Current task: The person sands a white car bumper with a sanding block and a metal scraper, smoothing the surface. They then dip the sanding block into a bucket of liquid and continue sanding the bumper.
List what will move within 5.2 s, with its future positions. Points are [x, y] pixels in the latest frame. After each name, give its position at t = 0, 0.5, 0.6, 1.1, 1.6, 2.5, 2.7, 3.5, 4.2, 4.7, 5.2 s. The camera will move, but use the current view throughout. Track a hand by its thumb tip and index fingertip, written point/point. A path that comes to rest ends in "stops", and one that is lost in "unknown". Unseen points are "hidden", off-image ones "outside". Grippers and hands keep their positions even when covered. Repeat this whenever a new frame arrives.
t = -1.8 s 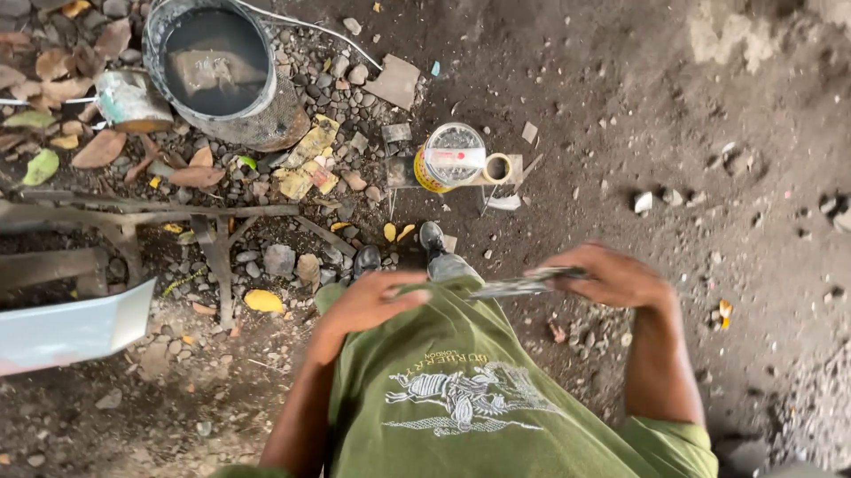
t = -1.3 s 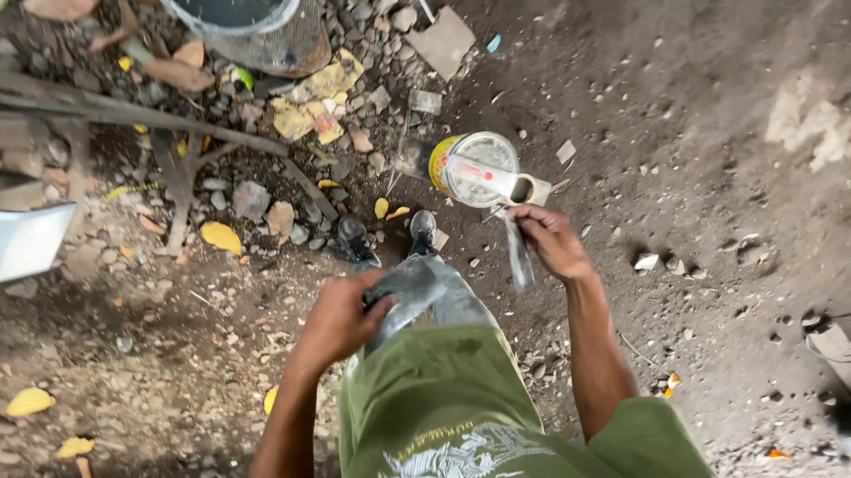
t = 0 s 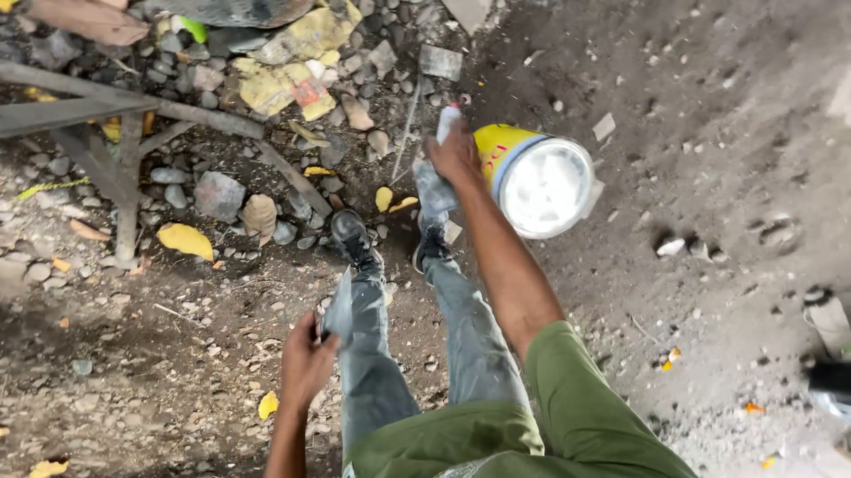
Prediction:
large metal scraper plate: [339, 312] [546, 335] [580, 422] outside [526, 310] [488, 222] [486, 203] [453, 200] [430, 216] [444, 204] [529, 157]
small dark metal scraper: [432, 190] [509, 119] [510, 122] [529, 120] [574, 198] [614, 232] [560, 245] [585, 245] [531, 157] [556, 176] [605, 223]
round metal can lid: [548, 187] [548, 187] [548, 187] [548, 187] [548, 187] [608, 174] [570, 192] [580, 184] stops
left hand: [335, 333]/[328, 322] [544, 336]/[524, 289] [587, 407]/[585, 317] outside/[684, 406] [546, 304]/[501, 230] [488, 221]/[473, 224] [489, 201]/[475, 193] [448, 201]/[441, 207] [426, 218]/[417, 223] [445, 208]/[436, 222] [533, 162]/[521, 170]
right hand: [428, 135]/[455, 123] [508, 43]/[511, 59] [509, 47]/[510, 68] [528, 53]/[529, 70] [551, 137]/[563, 130] [595, 191]/[594, 194] [534, 209]/[535, 208] [581, 252]/[577, 248] [539, 167]/[536, 168] [561, 176]/[566, 180] [610, 227]/[620, 224]

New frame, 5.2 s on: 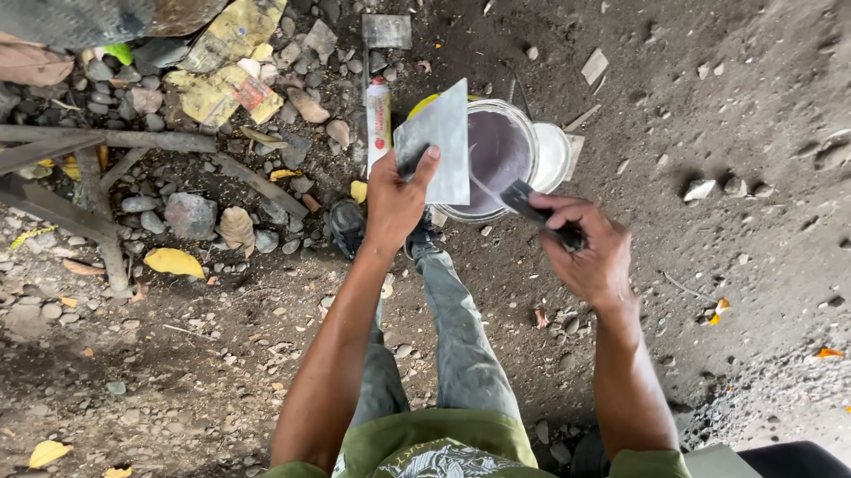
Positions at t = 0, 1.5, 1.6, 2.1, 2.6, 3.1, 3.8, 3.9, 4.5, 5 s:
large metal scraper plate: [437, 149] [495, 214] [516, 249] [455, 199] [352, 210] [278, 231] [127, 253] [137, 256] [262, 250] [214, 240]
small dark metal scraper: [539, 214] [584, 240] [585, 218] [494, 155] [380, 154] [300, 172] [139, 191] [152, 195] [260, 163] [219, 160]
white hardener tube with red tip: [379, 127] [379, 127] [379, 127] [379, 127] [379, 127] [379, 127] [346, 134] [335, 163] [395, 240] [402, 252]
round metal can lid: [544, 158] [544, 158] [544, 158] [537, 163] [560, 162] [485, 159] stops
left hand: [439, 154]/[435, 164] [482, 232]/[480, 242] [501, 251]/[492, 264] [443, 210]/[441, 211] [337, 222]/[342, 224] [263, 242]/[274, 246] [114, 273]/[138, 287] [124, 272]/[142, 282] [251, 263]/[265, 274] [207, 265]/[230, 269]
right hand: [546, 217]/[556, 213] [573, 238]/[572, 218] [592, 230]/[596, 204] [536, 200]/[540, 200] [551, 230]/[558, 230] [452, 223]/[450, 214] [338, 130]/[357, 109] [323, 161]/[335, 131] [377, 228]/[382, 236] [383, 247]/[383, 252]

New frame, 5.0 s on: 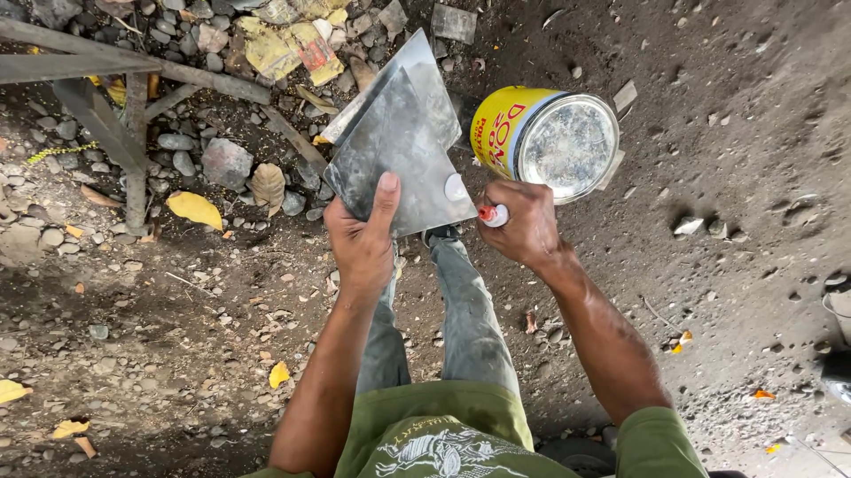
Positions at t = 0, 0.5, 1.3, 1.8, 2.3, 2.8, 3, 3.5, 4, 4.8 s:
large metal scraper plate: [396, 159] [399, 169] [426, 166] [470, 177] [488, 223] outside outside outside outside outside
small dark metal scraper: [428, 86] [413, 99] [442, 99] [485, 105] [509, 140] [546, 388] outside outside outside outside
white hardener tube with red tip: [503, 214] [505, 206] [568, 209] [604, 205] [566, 164] hidden hidden hidden [567, 187] [567, 187]
left hand: [389, 180]/[397, 189] [394, 192]/[403, 227] [420, 189]/[432, 211] [474, 196]/[490, 221] [474, 244]/[482, 241] outside outside outside outside outside
right hand: [488, 206]/[491, 210] [489, 200]/[497, 207] [522, 201]/[538, 192] [556, 200]/[566, 184] [525, 169]/[550, 137] [596, 304]/[575, 273] outside outside outside outside

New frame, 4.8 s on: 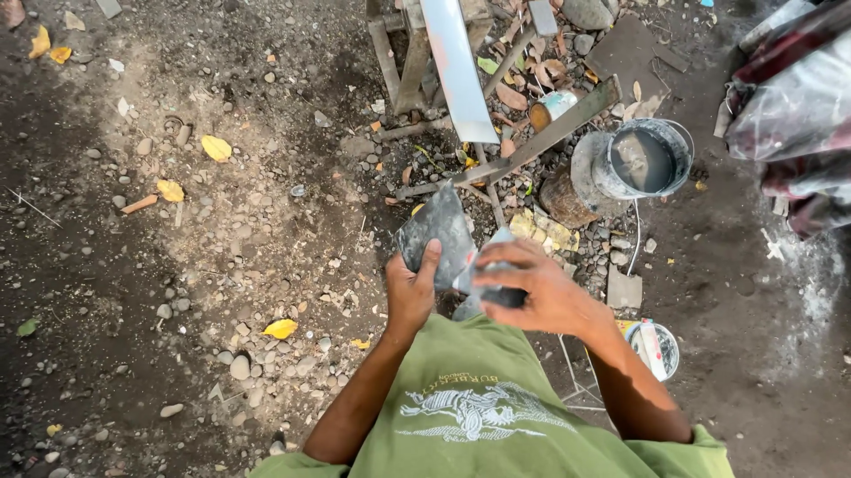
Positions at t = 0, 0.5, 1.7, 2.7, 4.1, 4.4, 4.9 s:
large metal scraper plate: [437, 239] [402, 216] outside outside outside outside outside
small dark metal scraper: [495, 272] [495, 215] outside outside outside outside outside
left hand: [435, 244]/[440, 260] [394, 222]/[398, 220] outside outside outside outside outside
right hand: [488, 308]/[479, 280] [479, 253]/[474, 227] outside outside outside outside outside

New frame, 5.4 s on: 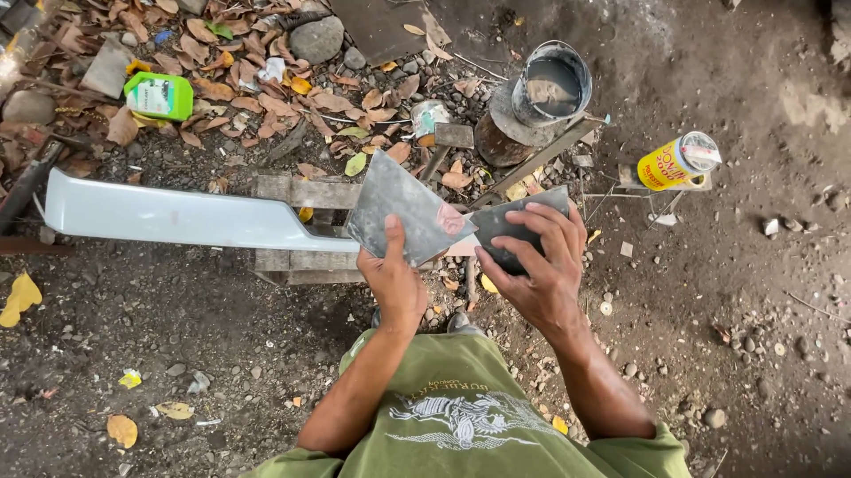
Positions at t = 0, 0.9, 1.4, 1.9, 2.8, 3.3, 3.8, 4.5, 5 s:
large metal scraper plate: [403, 212] [467, 232] [443, 240] [459, 236] [471, 238] [466, 234] [465, 252] [491, 286] [472, 283]
small dark metal scraper: [519, 231] [503, 278] [568, 269] [535, 275] [574, 269] [522, 290] [533, 299] [584, 330] [541, 335]
left hand: [391, 221]/[387, 210] [461, 252]/[460, 247] [433, 245]/[441, 236] [452, 246]/[456, 262] [459, 240]/[466, 246] [460, 248]/[462, 258] [461, 259]/[457, 275] [478, 279]/[478, 272] [460, 276]/[456, 267]
right hand: [481, 252]/[500, 246] [490, 309]/[484, 279] [530, 304]/[536, 276] [510, 318]/[509, 286] [539, 304]/[543, 277] [502, 322]/[503, 296] [504, 332]/[506, 306] [555, 372]/[559, 343] [530, 377]/[521, 357]

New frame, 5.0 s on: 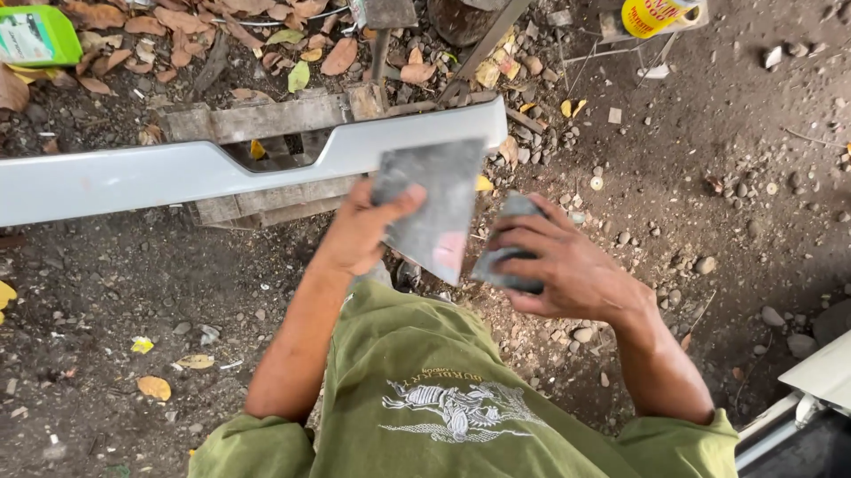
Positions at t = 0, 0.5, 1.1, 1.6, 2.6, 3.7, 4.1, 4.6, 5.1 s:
large metal scraper plate: [429, 203] [266, 92] [301, 115] [311, 118] [312, 118] [307, 117] stops
small dark metal scraper: [512, 247] [377, 207] [375, 191] [388, 176] [386, 174] [397, 181] [412, 176] [424, 177] [424, 177]
left hand: [413, 199]/[410, 188] [253, 107]/[286, 119] [303, 127]/[310, 143] [314, 130]/[312, 157] [313, 127]/[312, 156] [311, 129]/[311, 152] stops
right hand: [506, 293]/[493, 274] [388, 194]/[370, 185] [377, 197]/[377, 188] [375, 190]/[379, 175] [372, 185]/[377, 172] [382, 194]/[387, 180] [398, 190]/[403, 176] [409, 190]/[414, 177] [410, 189]/[415, 176]

